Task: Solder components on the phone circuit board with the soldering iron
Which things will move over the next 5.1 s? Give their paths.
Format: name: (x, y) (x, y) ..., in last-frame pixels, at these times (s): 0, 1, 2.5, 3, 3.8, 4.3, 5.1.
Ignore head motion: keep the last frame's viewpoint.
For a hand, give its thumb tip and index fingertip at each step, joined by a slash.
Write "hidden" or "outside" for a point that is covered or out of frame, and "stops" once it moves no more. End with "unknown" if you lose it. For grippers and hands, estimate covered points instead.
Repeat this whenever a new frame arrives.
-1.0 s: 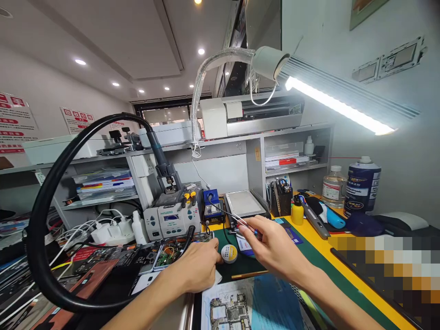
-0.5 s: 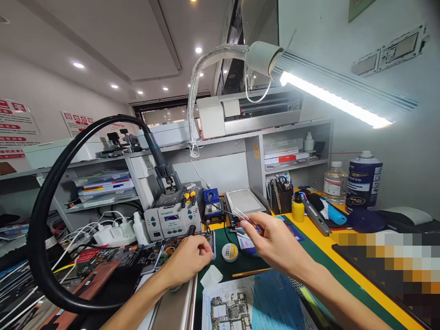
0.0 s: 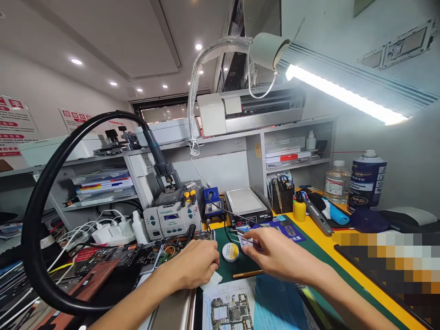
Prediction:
metal tweezers: (244, 238) (231, 263) (232, 264) (232, 265) (227, 266) (226, 267) (235, 250)
right hand: (246, 243)/(246, 249) (237, 264)/(240, 276) (243, 263)/(245, 276) (243, 265)/(245, 279) (229, 271)/(238, 282) (229, 273)/(232, 282) (233, 253)/(242, 267)

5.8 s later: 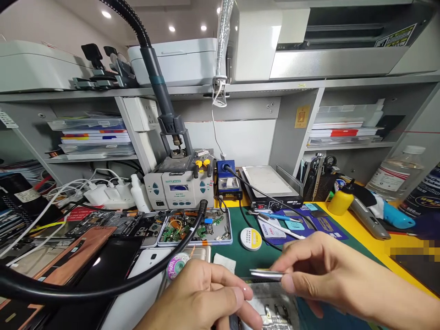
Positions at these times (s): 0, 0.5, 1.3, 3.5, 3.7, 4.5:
metal tweezers: (276, 274) (273, 286) (270, 285) (328, 232) (331, 235) (320, 247)
right hand: (277, 278)/(274, 274) (281, 294)/(275, 280) (282, 292)/(277, 282) (320, 223)/(316, 235) (319, 224)/(314, 236) (305, 235)/(298, 242)

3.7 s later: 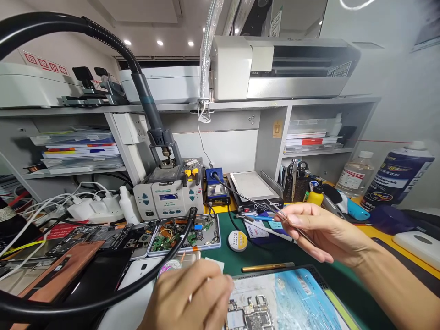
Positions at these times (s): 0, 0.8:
metal tweezers: (296, 228) (289, 239)
left hand: (216, 281)/(229, 284) (230, 269)/(230, 290)
right hand: (287, 220)/(284, 230) (277, 231)/(273, 237)

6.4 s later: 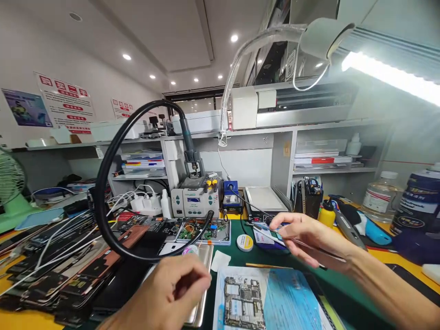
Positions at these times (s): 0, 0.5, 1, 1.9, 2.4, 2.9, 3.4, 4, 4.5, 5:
metal tweezers: (308, 246) (302, 261) (308, 271) stops
dark gray soldering iron: (233, 191) (233, 191) (233, 191) (233, 191) (233, 191) (233, 191) (233, 191) (233, 191) (236, 188) (270, 185)
thin solder wire: hidden hidden hidden hidden (207, 217) (210, 226) (210, 227) (209, 225) hidden hidden
left hand: (207, 280)/(202, 295) (213, 226)/(213, 233) (204, 223)/(204, 227) (201, 222)/(199, 223) (204, 222)/(203, 229) (206, 226)/(216, 222) (210, 227)/(211, 233) (210, 226)/(212, 234) (204, 221)/(204, 229) (209, 225)/(206, 229)
right hand: (279, 232)/(272, 230) (307, 266)/(298, 270) (314, 259)/(301, 267) (218, 235)/(223, 229) (208, 213)/(213, 220) (211, 221)/(216, 234) (211, 225)/(213, 230) (208, 220)/(216, 231) (222, 188)/(226, 184) (267, 178)/(267, 178)

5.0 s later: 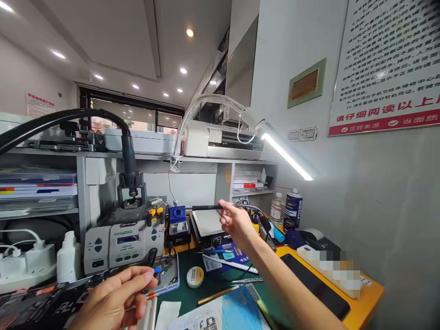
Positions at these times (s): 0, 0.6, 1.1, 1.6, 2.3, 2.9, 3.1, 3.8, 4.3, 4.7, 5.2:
dark gray soldering iron: (217, 207) (222, 244) (215, 267) (219, 270) stops
left hand: (160, 270)/(152, 276) (166, 270)/(160, 279) (169, 278)/(166, 289) (171, 282)/(171, 294) (175, 290)/(176, 302) stops
right hand: (216, 203)/(215, 202) (224, 233)/(221, 237) (211, 252)/(212, 263) (214, 256)/(213, 262) stops

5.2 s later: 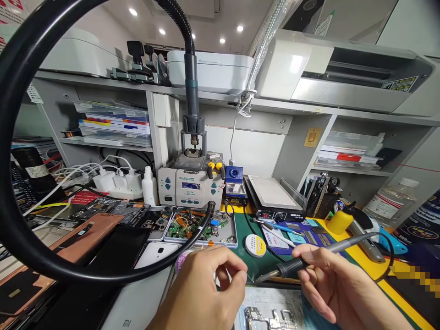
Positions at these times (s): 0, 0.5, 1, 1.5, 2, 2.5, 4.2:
dark gray soldering iron: (298, 265) (298, 265) (299, 263) (299, 263) (297, 261) (299, 268) (336, 262)
thin solder wire: (250, 278) (249, 277) (249, 277) (248, 275) (240, 264) (239, 264) (257, 269)
left hand: (248, 270)/(248, 280) (247, 270)/(248, 282) (247, 271)/(249, 280) (247, 268)/(247, 278) (241, 257)/(239, 267) (241, 257)/(239, 268) (261, 268)/(249, 266)
right hand: (297, 249)/(295, 254) (298, 249)/(296, 254) (298, 247)/(295, 252) (298, 246)/(296, 251) (294, 246)/(302, 272) (302, 247)/(291, 255) (327, 244)/(299, 241)

